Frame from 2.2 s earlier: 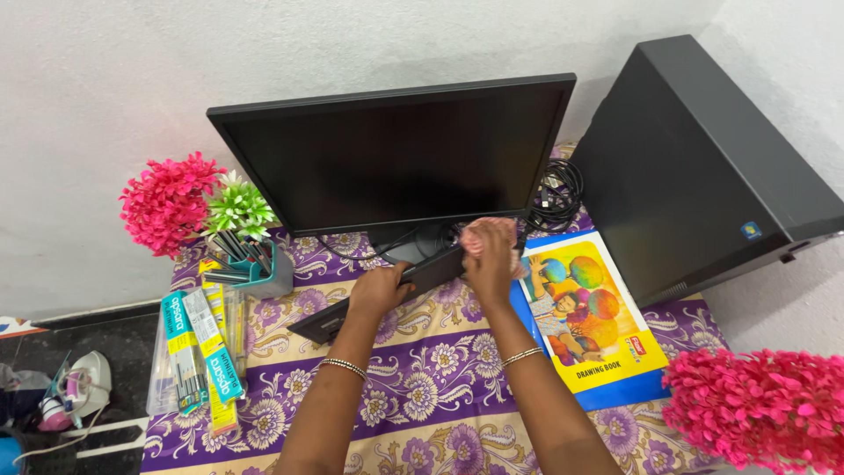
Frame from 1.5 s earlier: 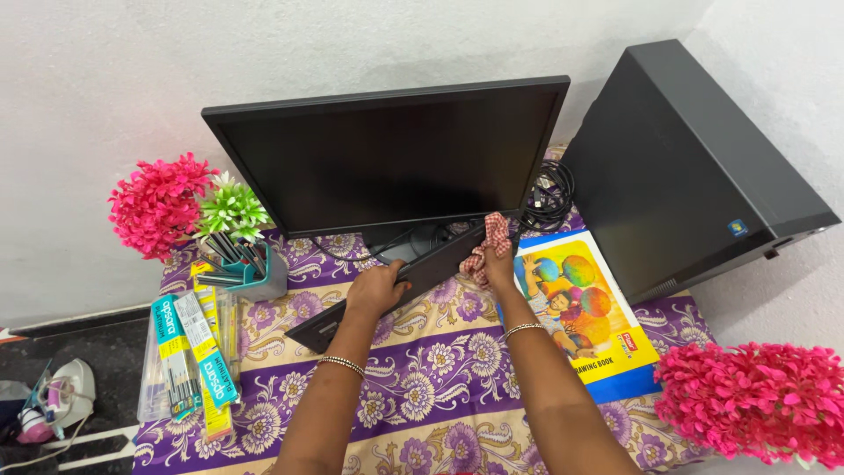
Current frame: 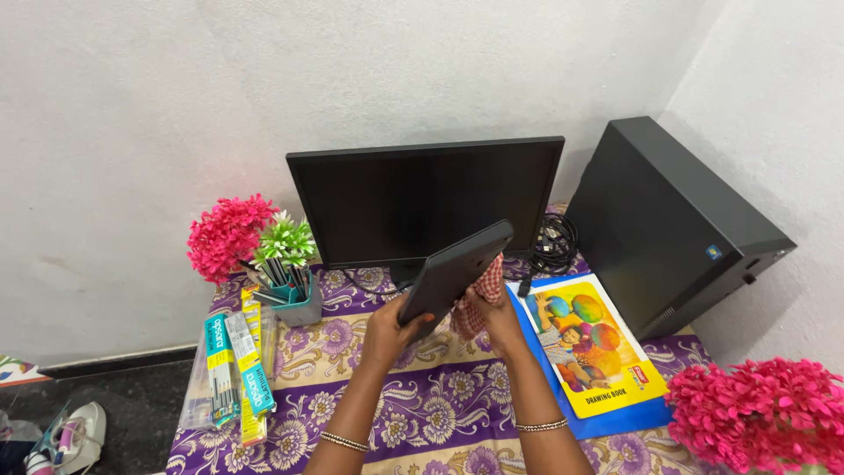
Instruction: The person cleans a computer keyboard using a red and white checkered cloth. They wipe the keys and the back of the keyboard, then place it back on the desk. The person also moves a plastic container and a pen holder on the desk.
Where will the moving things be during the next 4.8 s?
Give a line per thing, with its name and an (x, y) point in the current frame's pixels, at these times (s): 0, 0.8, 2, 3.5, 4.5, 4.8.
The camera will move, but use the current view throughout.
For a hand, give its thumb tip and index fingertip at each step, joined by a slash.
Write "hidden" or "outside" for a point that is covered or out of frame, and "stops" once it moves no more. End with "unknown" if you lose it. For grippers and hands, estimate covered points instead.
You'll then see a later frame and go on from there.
black computer keyboard: (446, 280) (426, 299) (407, 278) (405, 277) (478, 258) (502, 288)
red and white checkered cloth: (480, 296) (453, 238) (427, 225) (422, 355) (455, 344) (500, 343)
left hand: (432, 317)/(418, 292) (418, 260)/(432, 229) (397, 262)/(404, 225) (379, 257)/(384, 212) (464, 279)/(458, 245) (414, 332)/(409, 332)
right hand: (467, 292)/(473, 270) (443, 300)/(432, 242) (420, 263)/(419, 228) (431, 318)/(422, 330) (457, 287)/(478, 264) (516, 288)/(529, 276)

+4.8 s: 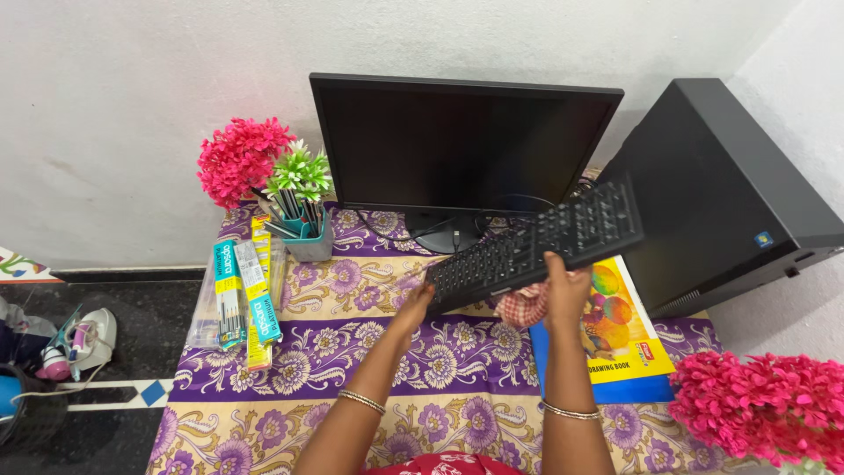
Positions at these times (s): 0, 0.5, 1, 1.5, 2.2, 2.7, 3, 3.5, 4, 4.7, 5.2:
black computer keyboard: (530, 251) (525, 261) (447, 293) (426, 299) stops
red and white checkered cloth: (524, 306) (530, 313) (489, 339) (516, 339) (526, 346) (559, 344) (561, 291) (520, 303) stops
left hand: (432, 284)/(426, 284) (393, 294)/(411, 298) (334, 309)/(343, 306) (320, 310)/(330, 308) (331, 304)/(320, 301) (333, 317)/(326, 301) (378, 307)/(374, 286) (457, 263)/(441, 261) (465, 253)/(451, 261) (468, 248)/(466, 249) (473, 247)/(454, 247)
right hand: (550, 253)/(564, 242) (563, 264)/(571, 247) (513, 304)/(499, 302) (541, 308)/(527, 304) (531, 317)/(529, 312) (558, 315)/(554, 301) (568, 278)/(566, 254) (501, 319)/(511, 294) stops

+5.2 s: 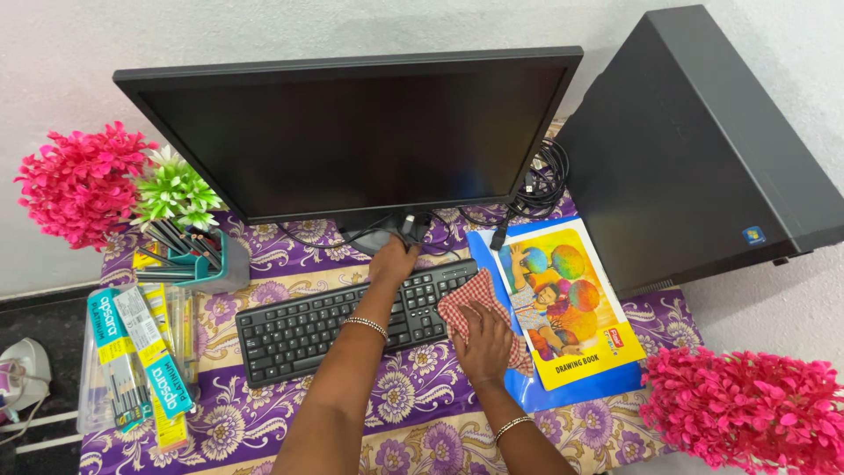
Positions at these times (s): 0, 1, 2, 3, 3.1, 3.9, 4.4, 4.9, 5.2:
red and white checkered cloth: (477, 314) (481, 314) (481, 314) (479, 320) (480, 319) (305, 334) (435, 311) (474, 337) (477, 347)
left hand: (418, 243)/(397, 243) (387, 268)/(361, 249) (393, 262)/(394, 252) (278, 370)/(241, 355) (278, 370)/(241, 354) (277, 377)/(252, 355) (277, 381)/(251, 351) (283, 373)/(252, 346) (288, 367)/(256, 338)
right hand: (456, 332)/(464, 305) (458, 333)/(467, 306) (460, 335)/(468, 307) (459, 336)/(466, 310) (459, 334)/(467, 309) (272, 376)/(264, 345) (403, 322)/(415, 294) (445, 340)/(462, 315) (447, 354)/(467, 328)

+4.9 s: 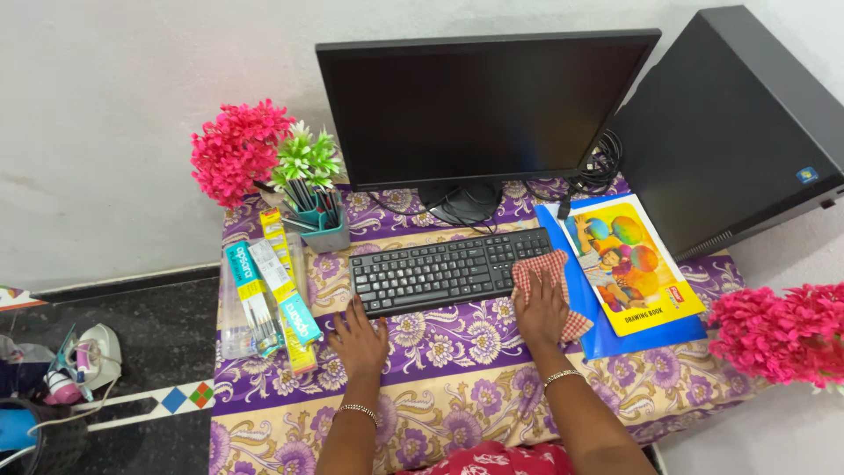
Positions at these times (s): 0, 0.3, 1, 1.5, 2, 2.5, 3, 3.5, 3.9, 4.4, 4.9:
red and white checkered cloth: (546, 288) (549, 297) (401, 290) (436, 288) (514, 283) (420, 303) (514, 290) (463, 302) (416, 300) (525, 282) (406, 293)
right hand: (520, 292)/(533, 270) (522, 305)/(537, 282) (381, 314)/(370, 294) (418, 308)/(411, 283) (493, 294)/(500, 268) (390, 330)/(377, 305) (496, 304)/(494, 279) (441, 315)/(430, 291) (392, 311)/(375, 294) (506, 274)/(508, 262) (379, 309)/(363, 279)

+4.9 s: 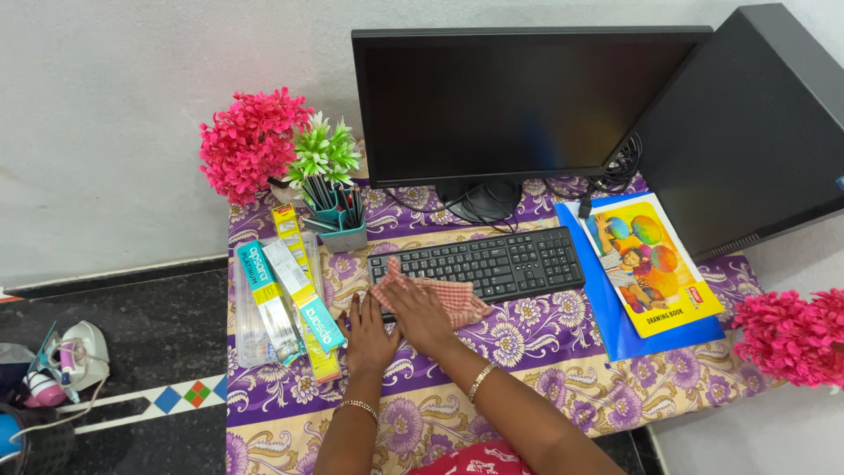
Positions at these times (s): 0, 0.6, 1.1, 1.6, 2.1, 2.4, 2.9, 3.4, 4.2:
red and white checkered cloth: (430, 297) (555, 278) (432, 296) (559, 275) (541, 288) (475, 294) (466, 275) (504, 271) (482, 269)
right hand: (402, 313)/(384, 282) (542, 272)/(552, 253) (383, 301)/(378, 276) (542, 256)/(553, 239) (510, 270)/(522, 251) (432, 295)/(438, 267) (442, 262)/(432, 245) (472, 259)/(468, 241) (456, 266)/(455, 243)

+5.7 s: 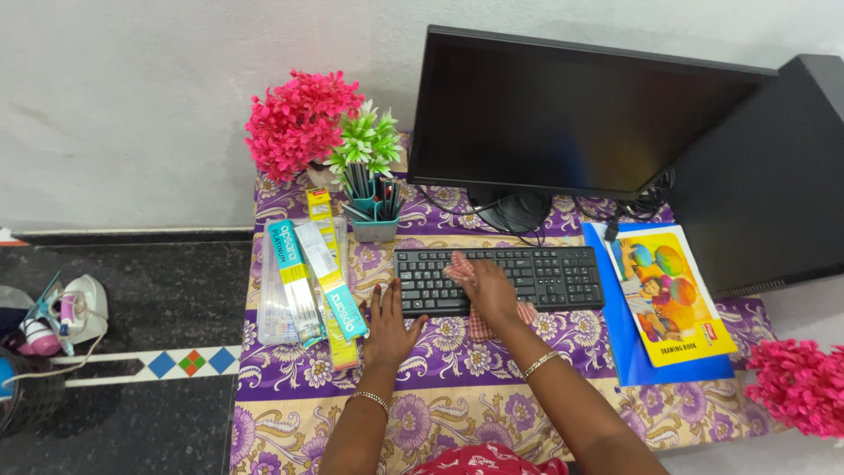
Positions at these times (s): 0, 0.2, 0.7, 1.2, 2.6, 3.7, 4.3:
red and white checkered cloth: (484, 294) (460, 282) (443, 271) (450, 311) (456, 296) (461, 304) (461, 319)
right hand: (462, 281)/(472, 260) (434, 266)/(438, 248) (424, 251)/(420, 235) (415, 305)/(413, 279) (410, 293)/(409, 277) (413, 303)/(405, 295) (411, 313)/(412, 298)

